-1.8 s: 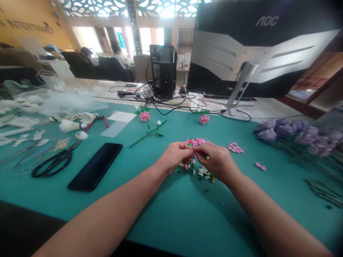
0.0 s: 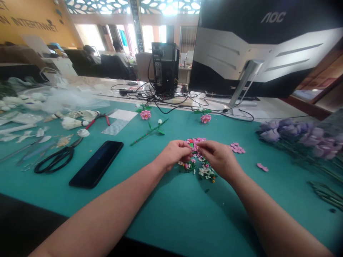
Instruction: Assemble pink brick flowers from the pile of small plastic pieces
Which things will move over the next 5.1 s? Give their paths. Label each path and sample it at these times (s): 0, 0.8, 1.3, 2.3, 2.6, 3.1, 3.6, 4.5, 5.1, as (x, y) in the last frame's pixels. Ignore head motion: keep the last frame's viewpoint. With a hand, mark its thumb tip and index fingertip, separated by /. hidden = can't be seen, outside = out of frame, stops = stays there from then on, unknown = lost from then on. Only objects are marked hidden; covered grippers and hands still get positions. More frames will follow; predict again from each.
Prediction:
pink brick petal assembly: (191, 148) (188, 143) (188, 143) (188, 144) (189, 144) (190, 144) (190, 145) (192, 145) (193, 145)
left hand: (193, 152)/(191, 152) (188, 143)/(188, 143) (188, 143)/(188, 143) (190, 145)/(189, 145) (190, 145)/(189, 145) (191, 144)/(189, 146) (188, 148)/(189, 146) (192, 147)/(191, 147) (194, 148)/(192, 148)
right hand: (200, 150)/(195, 147) (202, 153)/(196, 154) (198, 156)/(194, 159) (198, 157)/(199, 159) (200, 154)/(201, 154) (199, 148)/(198, 149) (200, 148)/(195, 147) (195, 148)/(196, 146) (193, 148)/(196, 148)

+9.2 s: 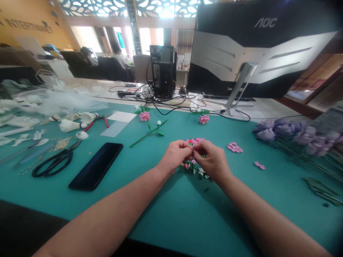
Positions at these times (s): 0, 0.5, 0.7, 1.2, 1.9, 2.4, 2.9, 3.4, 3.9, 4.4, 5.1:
pink brick petal assembly: (192, 148) (191, 145) (186, 142) (186, 142) (185, 142) (187, 144) (190, 142) (189, 143) (199, 140) (200, 139) (202, 140)
left hand: (192, 152)/(190, 150) (190, 147)/(189, 146) (186, 143)/(186, 143) (186, 143)/(185, 142) (185, 145)/(186, 142) (188, 145)/(187, 143) (190, 144)/(190, 141) (188, 144)/(191, 141) (198, 140)/(196, 136) (200, 138)/(199, 139) (203, 141)/(201, 141)
right hand: (196, 152)/(194, 152) (198, 147)/(197, 145) (204, 148)/(202, 149) (209, 153)/(206, 154) (201, 153)/(197, 153) (198, 153)/(199, 154) (199, 146)/(197, 146) (197, 146)/(197, 144) (207, 138)/(207, 137) (204, 139)/(205, 138) (203, 142)/(203, 142)

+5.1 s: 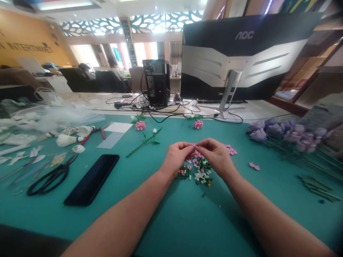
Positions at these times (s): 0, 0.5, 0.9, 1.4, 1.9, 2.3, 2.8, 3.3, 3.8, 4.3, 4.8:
pink brick petal assembly: (195, 146) (194, 146) (194, 146) (195, 143) (229, 140) (256, 158) (255, 163) stops
left hand: (196, 146)/(195, 147) (196, 147)/(194, 147) (196, 146)/(195, 147) (198, 145)/(194, 146) (200, 147)/(198, 147) (196, 143)/(193, 144) (194, 144)/(190, 151) (189, 163)/(190, 164) (192, 173)/(191, 171) (196, 161)/(194, 164) (194, 156)/(194, 161)
right hand: (196, 148)/(197, 148) (195, 148)/(197, 148) (195, 148)/(198, 149) (197, 147)/(194, 145) (229, 141)/(229, 140) (260, 157)/(254, 156) (256, 152)/(250, 151) (213, 149)/(211, 149) (211, 155)/(210, 155) (213, 153)/(211, 153) (211, 155)/(210, 156)

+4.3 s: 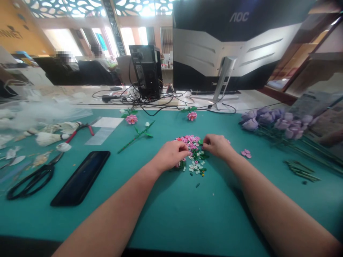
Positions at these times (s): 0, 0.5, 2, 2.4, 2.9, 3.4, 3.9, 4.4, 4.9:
left hand: (189, 153)/(187, 157) (187, 148)/(187, 153) (181, 144)/(181, 148) stops
right hand: (206, 144)/(205, 145) (204, 147)/(204, 147) (191, 153)/(183, 155) (191, 154)/(185, 156) (188, 157)/(189, 159) (189, 156)/(190, 159) (189, 156)/(189, 158) (191, 152)/(191, 155) (190, 158)/(190, 159)

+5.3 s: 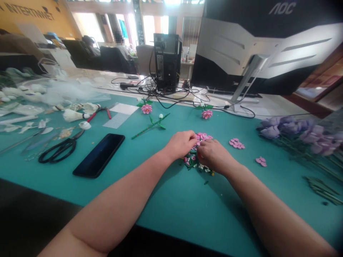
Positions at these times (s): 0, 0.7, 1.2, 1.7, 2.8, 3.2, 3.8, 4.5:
left hand: (196, 140)/(195, 143) (201, 136)/(200, 140) (202, 135)/(200, 140) (202, 136)/(200, 136) (205, 138)/(204, 139) (204, 139)/(204, 140) (204, 137)/(201, 139) (204, 138)/(201, 141)
right hand: (201, 153)/(202, 156) (204, 139)/(202, 137) (204, 138)/(206, 136) (202, 138)/(205, 137) (204, 139)/(206, 137) (204, 140)/(205, 137) (205, 139)/(200, 138) (203, 140)/(199, 141)

